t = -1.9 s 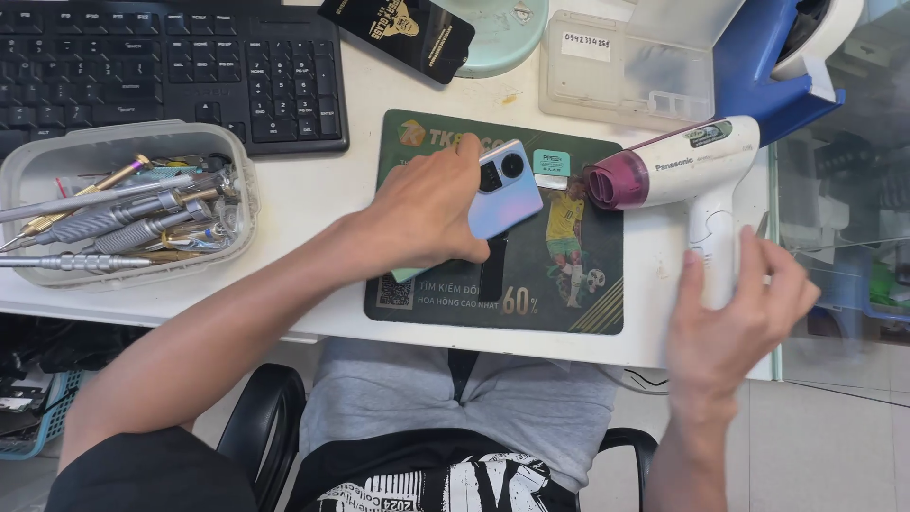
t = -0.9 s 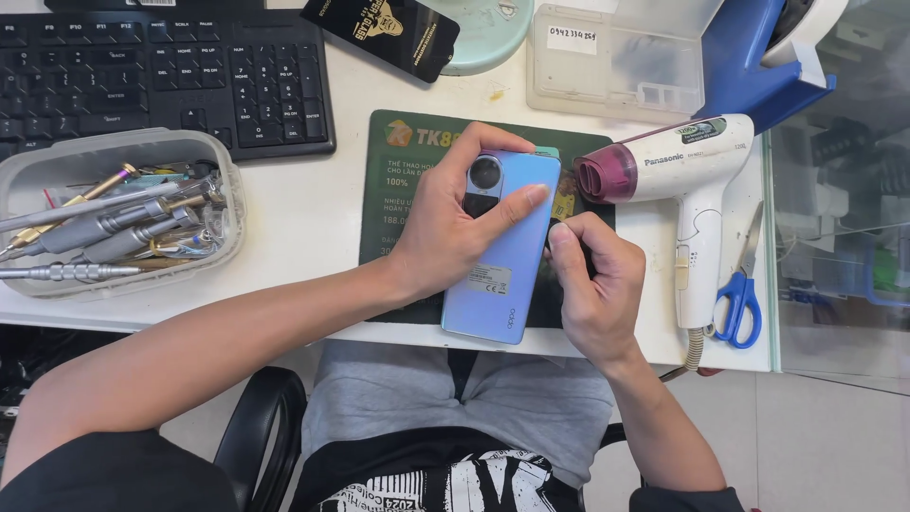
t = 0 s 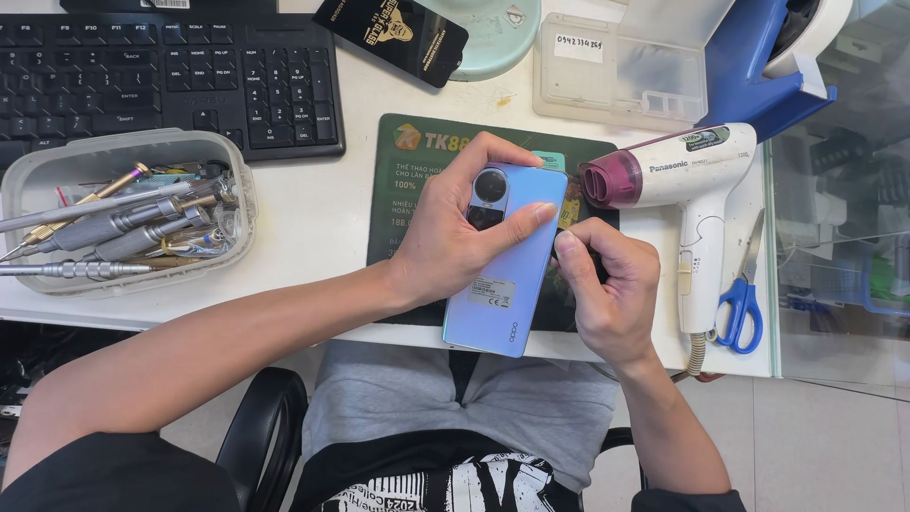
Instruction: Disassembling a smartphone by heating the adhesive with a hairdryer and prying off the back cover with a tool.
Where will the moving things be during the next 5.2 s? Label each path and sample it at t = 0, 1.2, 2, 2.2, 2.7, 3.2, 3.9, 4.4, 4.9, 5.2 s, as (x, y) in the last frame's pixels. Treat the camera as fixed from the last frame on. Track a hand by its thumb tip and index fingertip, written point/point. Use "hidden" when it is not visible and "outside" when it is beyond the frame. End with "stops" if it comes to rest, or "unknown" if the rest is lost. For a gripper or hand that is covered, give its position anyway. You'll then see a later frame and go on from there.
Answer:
iridescent blue smartphone: (505, 259) (512, 268) (513, 275) stops
thin black pry tool: (587, 257) (599, 255) (606, 250) (602, 254) (603, 254) (610, 248) (610, 247) (616, 246) stops
left hand: (548, 210)/(535, 170) (542, 219)/(528, 177) (549, 223)/(534, 184) (548, 227)/(533, 188) (546, 224)/(532, 185) (549, 227)/(536, 186) (548, 229)/(537, 186) (551, 234)/(542, 190) stops
right hand: (566, 237)/(559, 266) (579, 232)/(570, 258) (582, 227)/(573, 257) (582, 232)/(574, 259) (585, 227)/(577, 257) (588, 221)/(581, 251) (592, 221)/(582, 248) (597, 220)/(587, 245) (597, 216)/(585, 244) (594, 212)/(584, 240)

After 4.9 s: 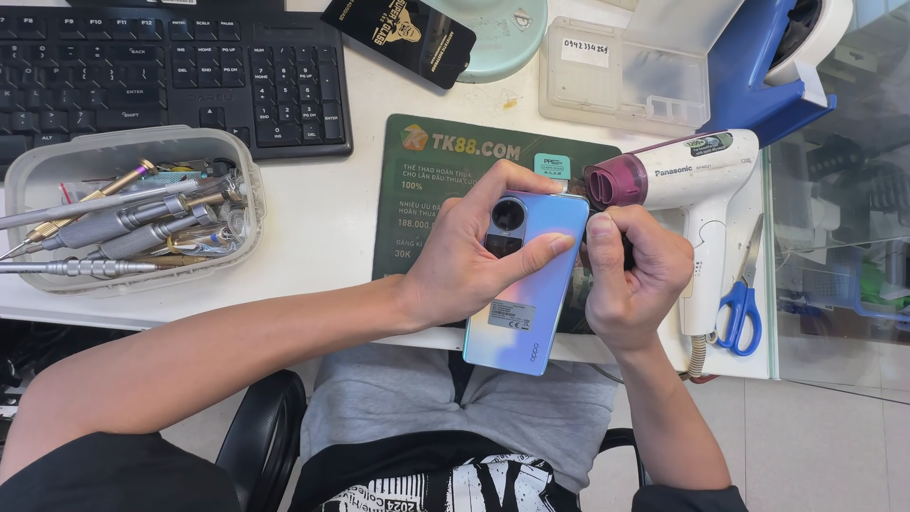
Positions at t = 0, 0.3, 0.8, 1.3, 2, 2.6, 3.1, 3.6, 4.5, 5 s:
iridescent blue smartphone: (526, 282) (524, 284) (522, 291) (511, 259) (505, 277) (503, 286) (504, 288) (510, 265) (503, 242) (535, 214)
thin black pry tool: (623, 246) (626, 243) (636, 243) (633, 209) (627, 203) (599, 198) (589, 194) (620, 175) (586, 199) (638, 187)
left hand: (562, 239)/(552, 195) (562, 242)/(553, 197) (568, 258)/(561, 219) (559, 228)/(532, 180) (560, 249)/(536, 205) (561, 262)/(536, 221) (563, 263)/(536, 221) (562, 231)/(533, 190) (551, 205)/(541, 158) (575, 214)/(581, 122)
right hand: (605, 219)/(592, 247) (602, 215)/(590, 243) (598, 228)/(605, 255) (608, 208)/(615, 208) (591, 212)/(597, 224) (572, 222)/(593, 235) (561, 219)/(579, 233) (582, 184)/(592, 196) (575, 203)/(587, 192) (609, 173)/(621, 164)

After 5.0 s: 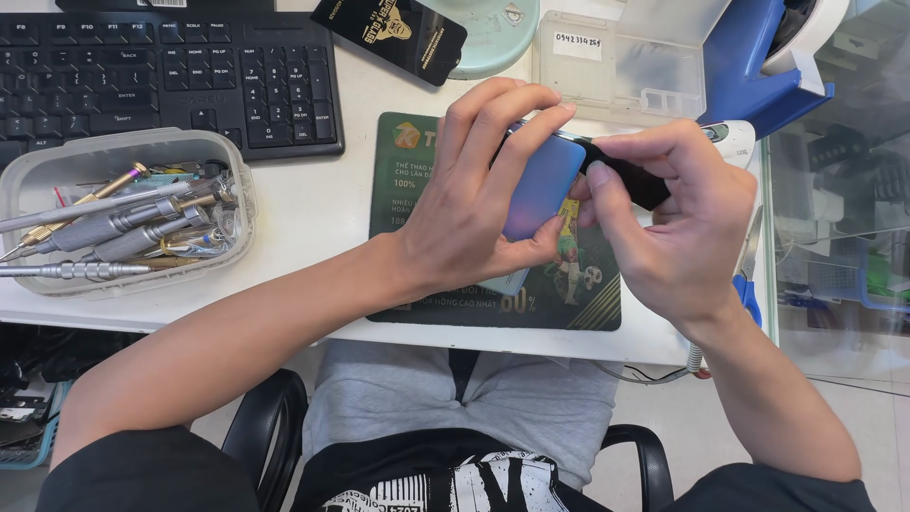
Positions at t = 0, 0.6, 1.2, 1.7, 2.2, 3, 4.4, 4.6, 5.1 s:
iridescent blue smartphone: (523, 206) (540, 214) (556, 218) (554, 220) (554, 221) (537, 220) (542, 204) (539, 202) (535, 206)
thin black pry tool: (627, 176) (636, 223) (628, 251) (621, 259) (617, 277) (626, 263) (613, 283) (600, 268) (557, 266)
left hand: (564, 205)/(566, 111) (559, 197)/(573, 192) (582, 229)/(586, 207) (581, 221)/(578, 214) (599, 233)/(586, 215) (545, 243)/(584, 215) (572, 204)/(567, 198) stops
right hand: (597, 163)/(609, 153) (610, 205)/(626, 198) (608, 243)/(637, 236) (620, 256)/(637, 248) (605, 267)/(626, 258) (605, 234)/(597, 238) (609, 267)/(602, 254) (599, 257)/(594, 243) (551, 243)/(547, 237)

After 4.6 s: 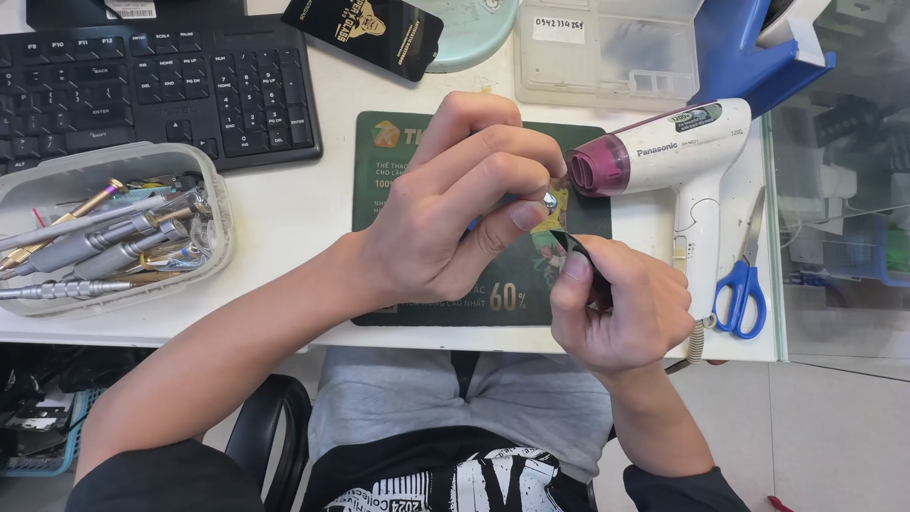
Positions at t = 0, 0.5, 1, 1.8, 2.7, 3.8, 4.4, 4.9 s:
iridescent blue smartphone: (505, 206) (501, 211) (504, 217) (506, 222) (493, 221) (486, 209) (483, 197) (480, 190)
thin black pry tool: (586, 267) (543, 266) (543, 270) (591, 259) (577, 245) (559, 262) (549, 269) (545, 271)
left hand: (532, 208)/(532, 200) (528, 208)/(533, 200) (545, 204)/(535, 196) (543, 221)/(544, 210) (489, 129)/(538, 199) (465, 102)/(543, 174) (458, 85)/(540, 145) (454, 81)/(538, 133)
right hand: (584, 256)/(580, 241) (535, 242)/(531, 236) (529, 240)/(544, 280) (557, 243)/(556, 238) (542, 232)/(539, 259) (525, 257)/(526, 281) (514, 266)/(515, 288) (511, 268)/(513, 291)

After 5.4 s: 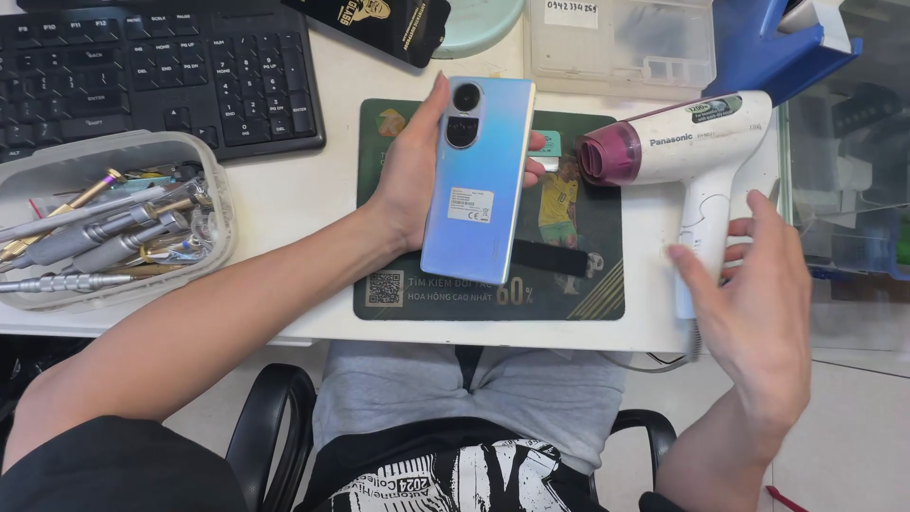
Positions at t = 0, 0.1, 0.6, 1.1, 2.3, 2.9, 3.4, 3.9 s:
iridescent blue smartphone: (478, 181) (477, 186) (472, 182) (474, 185) (477, 176) (493, 175) (515, 175) (511, 159)
white and magenta hair dryer: (694, 138) (694, 140) (721, 129) (794, 184) (769, 159) (754, 153) (762, 160) (774, 159)
thin black pry tool: (550, 259) (549, 271) (539, 264) (543, 266) (533, 257) (561, 239) (568, 251) (566, 240)
left hand: (442, 74)/(536, 116) (452, 80)/(530, 125) (475, 85)/(499, 126) (490, 101)/(497, 128) (517, 154)/(492, 110) (517, 189)/(458, 78) (531, 204)/(497, 61) (528, 192)/(510, 80)
right hand: (676, 246)/(754, 194) (676, 248)/(736, 197) (701, 271)/(771, 211) (787, 282)/(867, 288) (743, 265)/(866, 233) (735, 257)/(853, 229) (745, 267)/(865, 241) (751, 272)/(877, 250)

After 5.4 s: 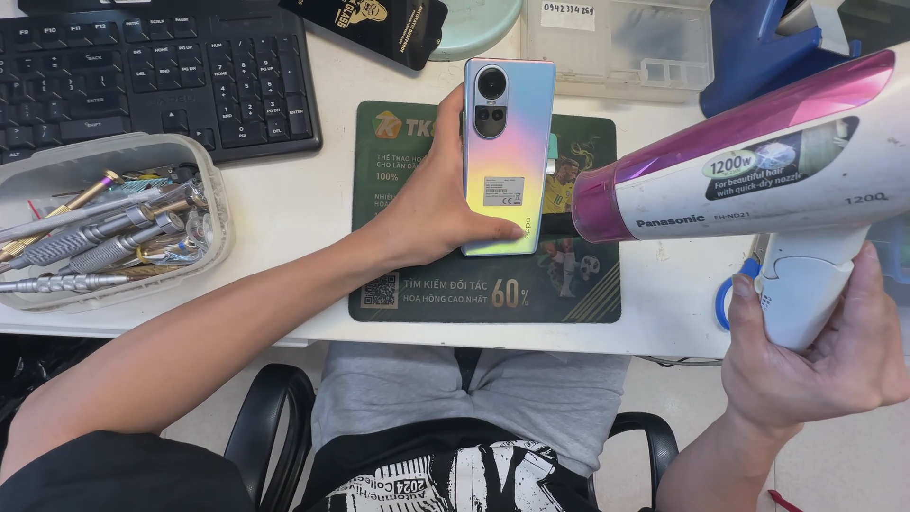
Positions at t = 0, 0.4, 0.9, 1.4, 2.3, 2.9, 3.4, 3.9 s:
iridescent blue smartphone: (508, 158) (510, 155) (499, 157) (495, 173) (483, 165) (490, 165) (491, 167) (477, 162)
white and magenta hair dryer: (764, 162) (751, 164) (793, 187) (809, 208) (790, 206) (790, 202) (807, 248) (776, 241)
thin black pry tool: (566, 226) (563, 226) (564, 244) (525, 288) (511, 273) (521, 273) (525, 274) (541, 237)
left hand: (523, 231)/(481, 85) (523, 231)/(479, 75) (511, 173)/(496, 87) (512, 175)/(518, 118) (506, 164)/(509, 99) (512, 164)/(514, 111) (513, 171)/(507, 105) (502, 148)/(475, 98)
right hand: (743, 272)/(866, 243) (736, 277)/(860, 249) (781, 288)/(896, 256) (789, 295)/(835, 309) (767, 307)/(899, 289) (765, 309)/outside (802, 319)/(900, 316) (766, 312)/(867, 303)

